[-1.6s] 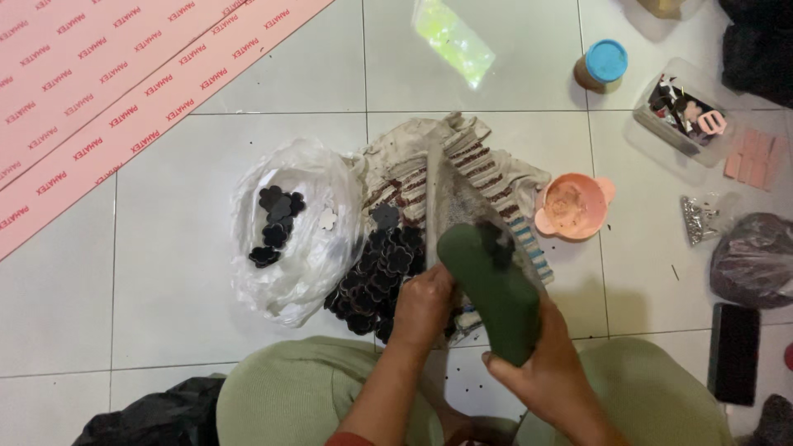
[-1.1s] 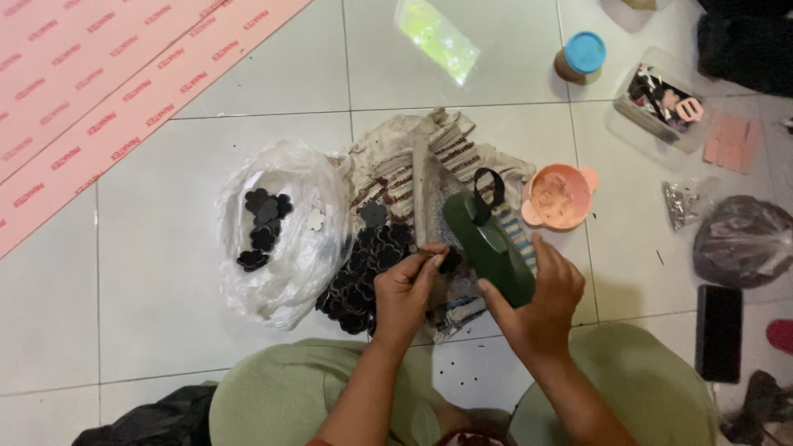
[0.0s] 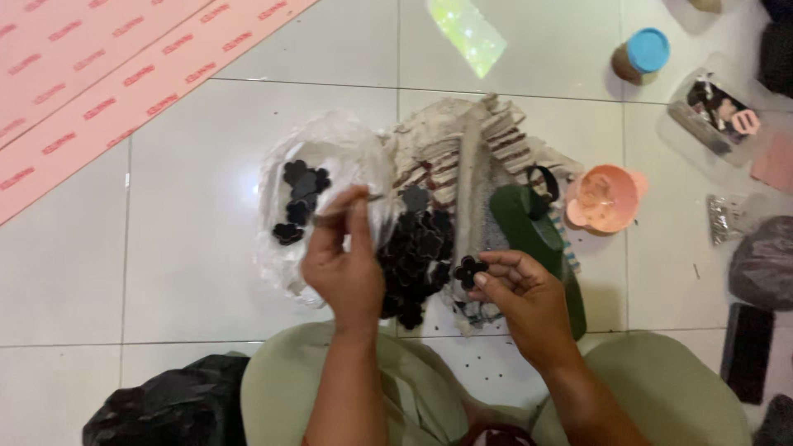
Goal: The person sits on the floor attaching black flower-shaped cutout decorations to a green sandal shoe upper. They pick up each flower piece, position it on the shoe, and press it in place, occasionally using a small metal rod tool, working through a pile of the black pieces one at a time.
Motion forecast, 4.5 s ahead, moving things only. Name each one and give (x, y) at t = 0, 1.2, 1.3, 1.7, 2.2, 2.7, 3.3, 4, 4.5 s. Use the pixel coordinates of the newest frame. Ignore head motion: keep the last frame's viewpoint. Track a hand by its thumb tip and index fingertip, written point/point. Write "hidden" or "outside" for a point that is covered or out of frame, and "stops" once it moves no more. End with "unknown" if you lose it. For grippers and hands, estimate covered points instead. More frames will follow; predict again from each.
metal punch rod: (349, 207) (282, 192) (357, 194) (401, 201) (386, 197) (385, 195) (456, 237) (444, 235) (454, 246)
black flower cutout: hidden (404, 230) (461, 240) (471, 254) (477, 254) stops
left hand: (358, 208)/(355, 193) (287, 187)/(285, 173) (348, 186)/(351, 174) (411, 216)/(414, 211) (394, 203)/(399, 196) (396, 204)/(401, 197) (465, 248)/(469, 241) (453, 245)/(455, 238) (459, 253)/(464, 241)
right hand: (483, 278)/(481, 258) (398, 238)/(404, 221) (451, 249)/(458, 232) (476, 261)/(480, 243) (479, 265)/(486, 259) (483, 234)/(474, 221) (504, 290)/(556, 245) (507, 283)/(562, 246) (506, 281)/(561, 245)

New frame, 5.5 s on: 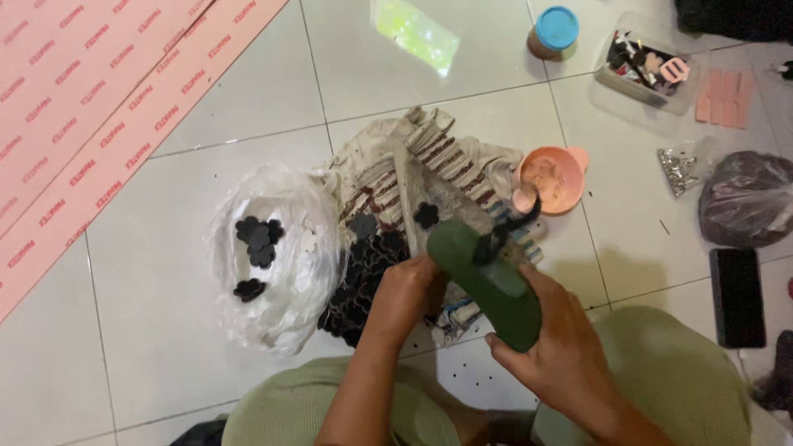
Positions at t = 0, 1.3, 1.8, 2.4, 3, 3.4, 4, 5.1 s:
green shoe last with black strap: (491, 285) (487, 273) (490, 274) (491, 242) (497, 245) (497, 245) (485, 238) (672, 270)
metal punch rod: hidden hidden hidden (428, 258) (415, 255) (367, 227) (400, 212) hidden
left hand: (435, 276)/(443, 264) (444, 271)/(440, 266) (445, 271)/(448, 263) (439, 266)/(445, 255) (430, 260)/(425, 261) (384, 228)/(382, 211) (413, 215)/(415, 216) (429, 225)/(433, 205)
right hand: (495, 340)/(528, 270) (503, 340)/(532, 275) (494, 333)/(520, 271) (480, 279)/(497, 255) (462, 280)/(470, 259) (462, 283)/(483, 248) (476, 266)/(516, 232) (530, 317)/(585, 224)

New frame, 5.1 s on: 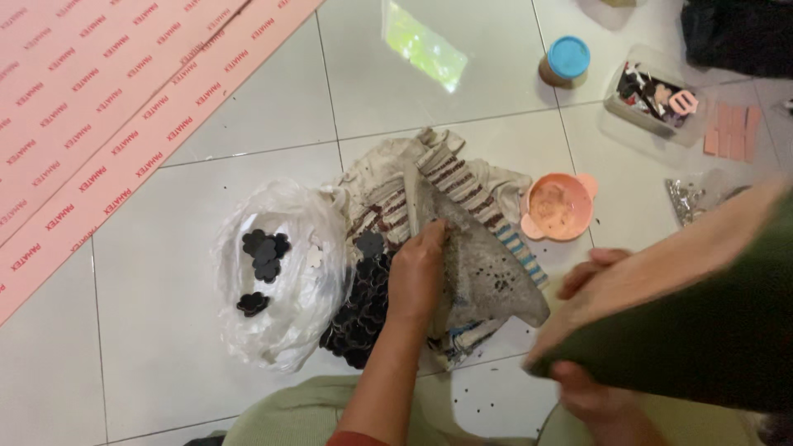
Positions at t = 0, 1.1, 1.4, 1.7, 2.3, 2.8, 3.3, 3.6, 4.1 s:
green shoe last with black strap: (688, 310) (561, 258) (488, 258) (507, 253) (489, 269) stops
metal punch rod: hidden hidden hidden hidden (439, 285) (324, 246) (144, 314) (167, 289) (186, 261)
black flower cutout: hidden hidden hidden hidden (461, 266) (445, 283) hidden hidden hidden
small bunch of black flower cutouts: (265, 253) (265, 253) (265, 253) (265, 253) (265, 253) (265, 253) (265, 253) (273, 252) (281, 275)
left hand: (435, 243)/(440, 224) (438, 244)/(444, 230) (435, 244)/(437, 239) (437, 243)/(441, 223) (452, 283)/(453, 265) (343, 242)/(341, 228) (136, 316)/(142, 298) (161, 285)/(166, 271) (187, 254)/(188, 244)
right hand: (539, 348)/(595, 253) (511, 333)/(557, 275) (482, 312)/(518, 247) (493, 296)/(536, 250) (470, 281)/(478, 249) (456, 293)/(459, 265) (306, 272)/(299, 259) (286, 272)/(284, 227) (299, 291)/(293, 259)

